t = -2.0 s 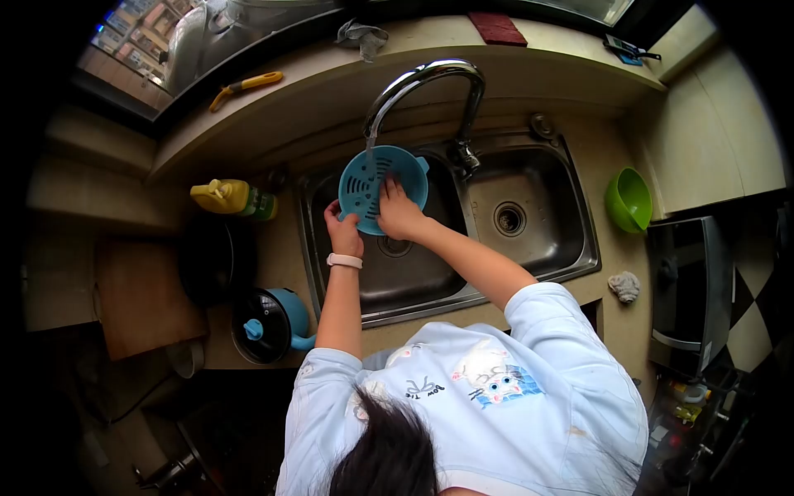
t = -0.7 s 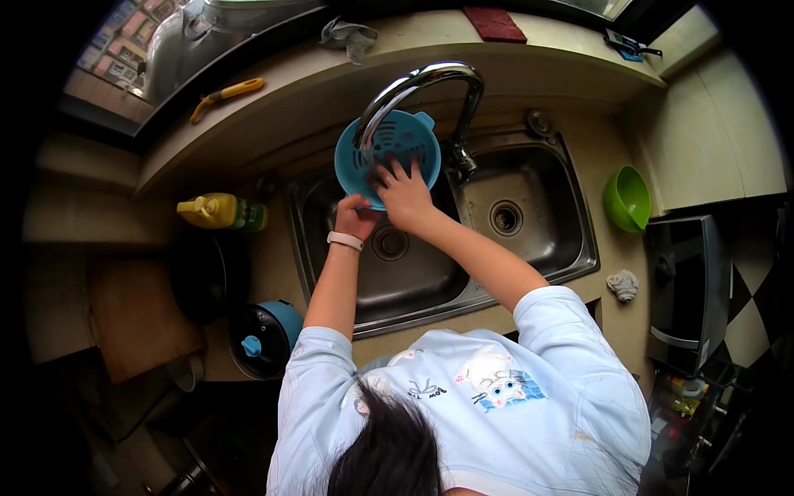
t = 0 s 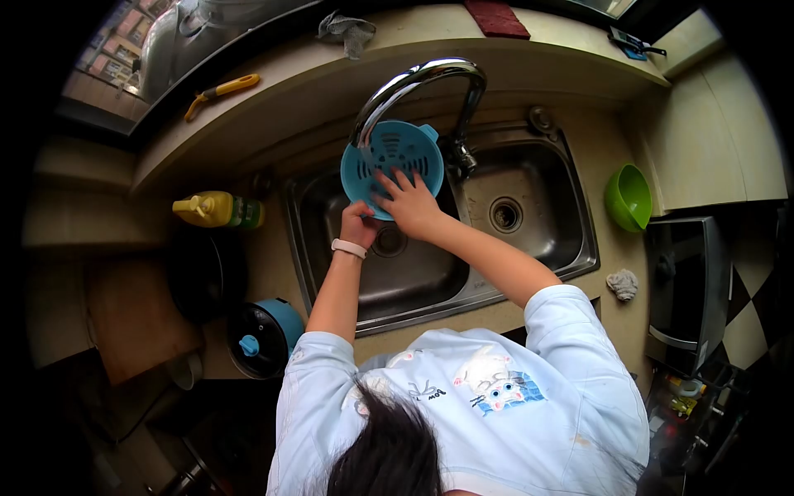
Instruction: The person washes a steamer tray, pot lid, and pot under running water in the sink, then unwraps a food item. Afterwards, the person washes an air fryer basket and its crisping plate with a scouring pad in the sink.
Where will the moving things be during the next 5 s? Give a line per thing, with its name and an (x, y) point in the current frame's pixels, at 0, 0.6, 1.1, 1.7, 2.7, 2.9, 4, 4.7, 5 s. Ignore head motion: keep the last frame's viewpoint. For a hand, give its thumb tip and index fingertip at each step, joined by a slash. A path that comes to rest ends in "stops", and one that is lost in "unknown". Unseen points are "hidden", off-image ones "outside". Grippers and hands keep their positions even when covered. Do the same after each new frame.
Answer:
blue plastic steamer tray: (392, 169) (391, 194) (356, 196) (378, 187) (364, 195) (354, 218) (284, 259) (276, 259) (276, 259)
glass pot lid with blue knob: (253, 342) (253, 342) (253, 342) (253, 342) (253, 342) (253, 342) (252, 343) (265, 301) (364, 220)
left hand: (369, 210)/(376, 185) (356, 195)/(352, 192) (322, 213)/(337, 203) (334, 191)/(351, 187) (340, 230)/(342, 222) (339, 250)/(316, 235) (250, 345)/(245, 350) (255, 319)/(269, 311) (314, 242)/(344, 232)
right hand: (397, 212)/(378, 201) (403, 179)/(394, 178) (380, 186)/(377, 184) (413, 172)/(416, 177) (390, 209)/(386, 210) (387, 229)/(392, 237) (296, 276)/(308, 291) (295, 279)/(276, 288) (395, 212)/(390, 204)

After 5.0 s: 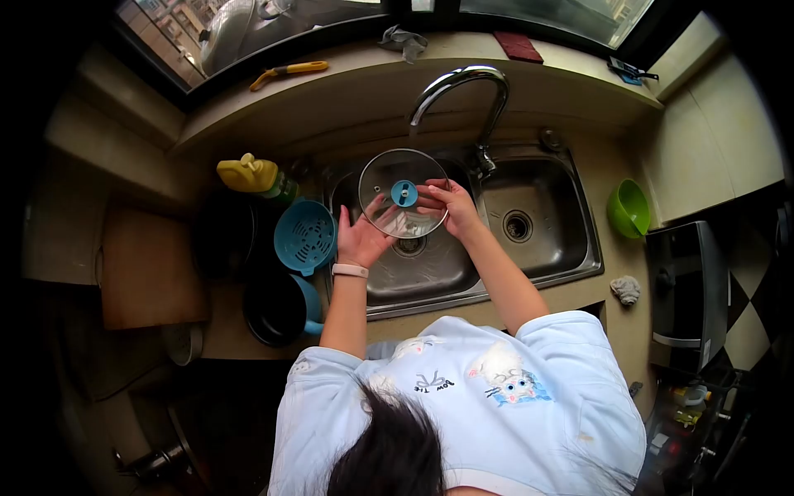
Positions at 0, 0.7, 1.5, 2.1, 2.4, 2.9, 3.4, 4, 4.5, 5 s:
glass pot lid with blue knob: (403, 193) (415, 180) (407, 185) (400, 175) (408, 172) (425, 187) (405, 184) (402, 220) (308, 233) (303, 235)
left hand: (358, 203)/(387, 197) (392, 189)/(396, 183) (386, 198)/(388, 189) (385, 195)/(384, 183) (391, 187)/(390, 174) (404, 210)/(409, 183) (380, 187)/(385, 186) (393, 216)/(394, 211) (337, 313)/(339, 310) (297, 326)/(303, 322)
right hand: (432, 186)/(427, 182) (435, 159)/(433, 160) (426, 159)/(423, 165) (426, 181)/(424, 173) (427, 193)/(430, 194) (450, 166)/(432, 165) (430, 168)/(427, 176) (412, 209)/(417, 216) (311, 225)/(319, 223) (301, 235)/(298, 224)

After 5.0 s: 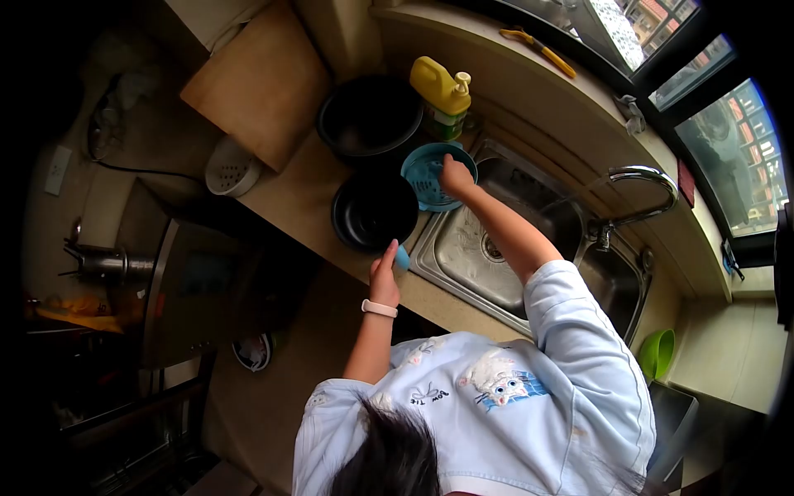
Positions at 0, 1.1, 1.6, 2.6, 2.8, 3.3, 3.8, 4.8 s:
blue plastic steamer tray: (434, 179) (434, 179) (434, 179) (434, 179) (434, 179) (434, 179) (434, 179) (448, 196)
glass pot lid with blue knob: (442, 174) (441, 175) (441, 175) (441, 175) (441, 175) (441, 175) (441, 175) (449, 193)
blue electric pot with handle: (375, 212) (560, 222) (568, 215) (523, 241) (519, 247) (526, 251) (524, 257) (541, 288)
left hand: (391, 244)/(396, 244) (547, 238)/(544, 232) (553, 243)/(550, 234) (533, 223)/(530, 220) (510, 232)/(504, 232) (530, 270)/(528, 266) (478, 232)/(471, 234) (417, 197)/(417, 208)
right hand: (443, 172)/(445, 162) (615, 328)/(617, 325) (568, 248)/(577, 222) (602, 237)/(597, 248) (601, 243)/(595, 249) (556, 255)/(550, 267) (538, 267)/(531, 280) (511, 317)/(517, 307)

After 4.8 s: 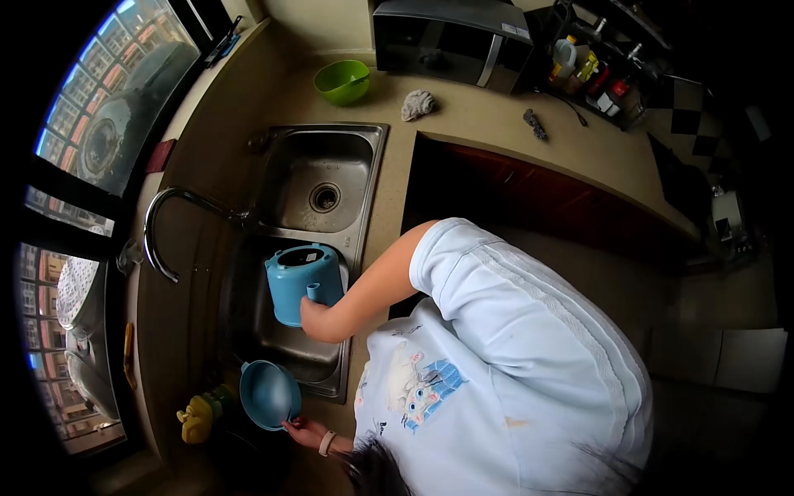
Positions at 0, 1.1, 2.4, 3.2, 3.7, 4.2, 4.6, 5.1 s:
blue plastic steamer tray: (269, 394) (494, 148) (581, 109) stops
glass pot lid with blue knob: (267, 394) (463, 153) (577, 110) stops
blue electric pot with handle: (304, 284) (599, 141) (569, 127) stops
left hand: (280, 424)/(288, 420) (482, 185)/(484, 174) (560, 96)/(556, 100) (560, 93)/(560, 102) (549, 86)/(552, 98) (614, 86)/(612, 91) (687, 187)/(686, 187) (714, 226)/(715, 220)
right hand: (335, 318)/(325, 313) (618, 157)/(612, 164) (586, 101)/(589, 108) (588, 103)/(592, 105) (595, 97)/(600, 102) (631, 198)/(635, 203) (652, 308)/(654, 311) (676, 323)/(675, 324)

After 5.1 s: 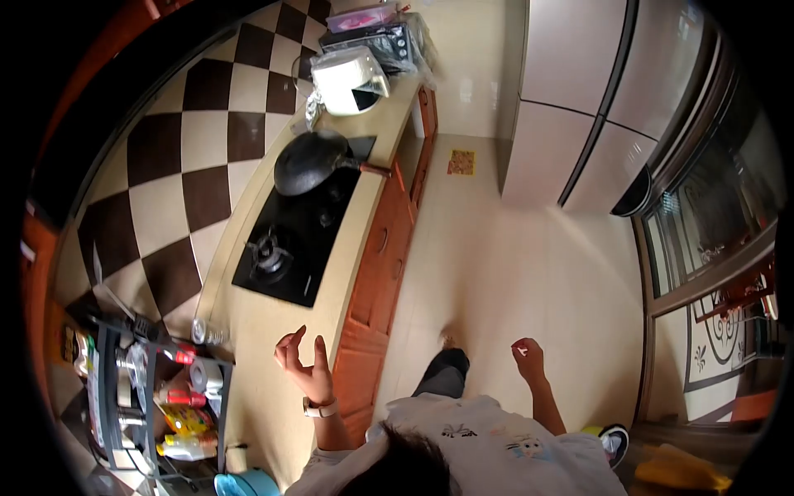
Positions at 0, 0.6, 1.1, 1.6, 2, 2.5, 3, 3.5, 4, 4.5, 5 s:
crumpled aluminum foil sheet: (313, 112) (313, 112) (313, 112) (307, 110) (317, 56) (364, 37) (338, 99) (389, 91) (396, 78) (391, 64) (382, 98)
left hand: (320, 339)/(305, 330) (391, 131)/(384, 126) (342, 98)/(332, 108) (304, 109)/(303, 116) (315, 58)/(310, 52) (404, 48)/(395, 42) (368, 105)/(367, 111) (397, 109)/(396, 113) (412, 72)/(381, 74) (410, 62)/(393, 57) (375, 95)/(372, 98)
right hand: (514, 348)/(515, 345) (560, 213)/(561, 215) (499, 111)/(501, 106) (483, 94)/(488, 89) (445, 68)/(442, 69) (360, 50)/(352, 74) (364, 88)/(364, 101) (400, 76)/(380, 75) (396, 81)/(392, 86) (397, 59)/(389, 70) (385, 91)/(386, 89)

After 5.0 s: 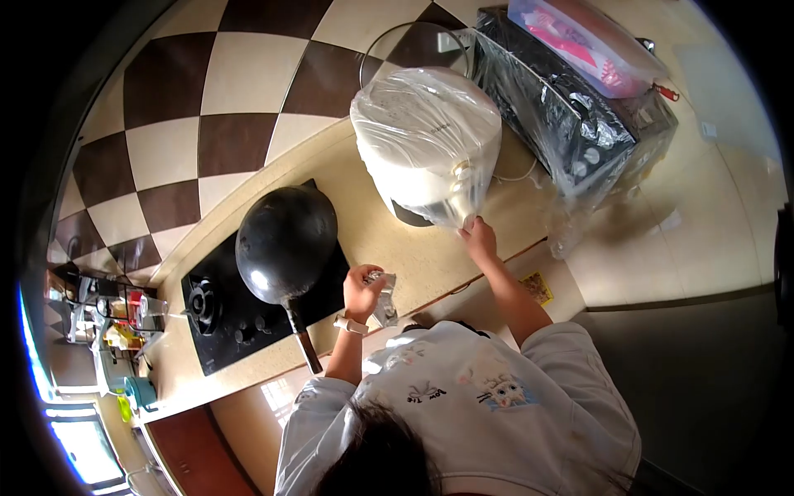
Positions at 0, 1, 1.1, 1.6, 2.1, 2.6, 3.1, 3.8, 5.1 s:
crumpled aluminum foil sheet: (382, 298) (478, 264) (479, 263) (503, 264) (487, 238) (504, 230) (508, 301) outside outside
clear plastic air fryer cover: (427, 143) (429, 140) (430, 140) (456, 133) (472, 116) (467, 118) (446, 124) (386, 223) hidden
black air fryer basket with cream handle: (447, 212) (447, 212) (447, 212) (447, 212) (447, 212) (458, 205) (470, 231) (352, 447) outside
left hand: (382, 279)/(379, 273) (461, 242)/(459, 246) (462, 242)/(459, 247) (479, 248)/(481, 245) (450, 219)/(451, 217) (466, 206)/(469, 206) (493, 287)/(491, 282) (410, 483)/(412, 477) outside
right hand: (460, 230)/(470, 222) (472, 222)/(464, 214) (473, 223)/(466, 218) (504, 216)/(495, 217) (496, 178)/(495, 171) (484, 179)/(477, 166) (482, 176)/(486, 174) (400, 347)/(396, 339) outside

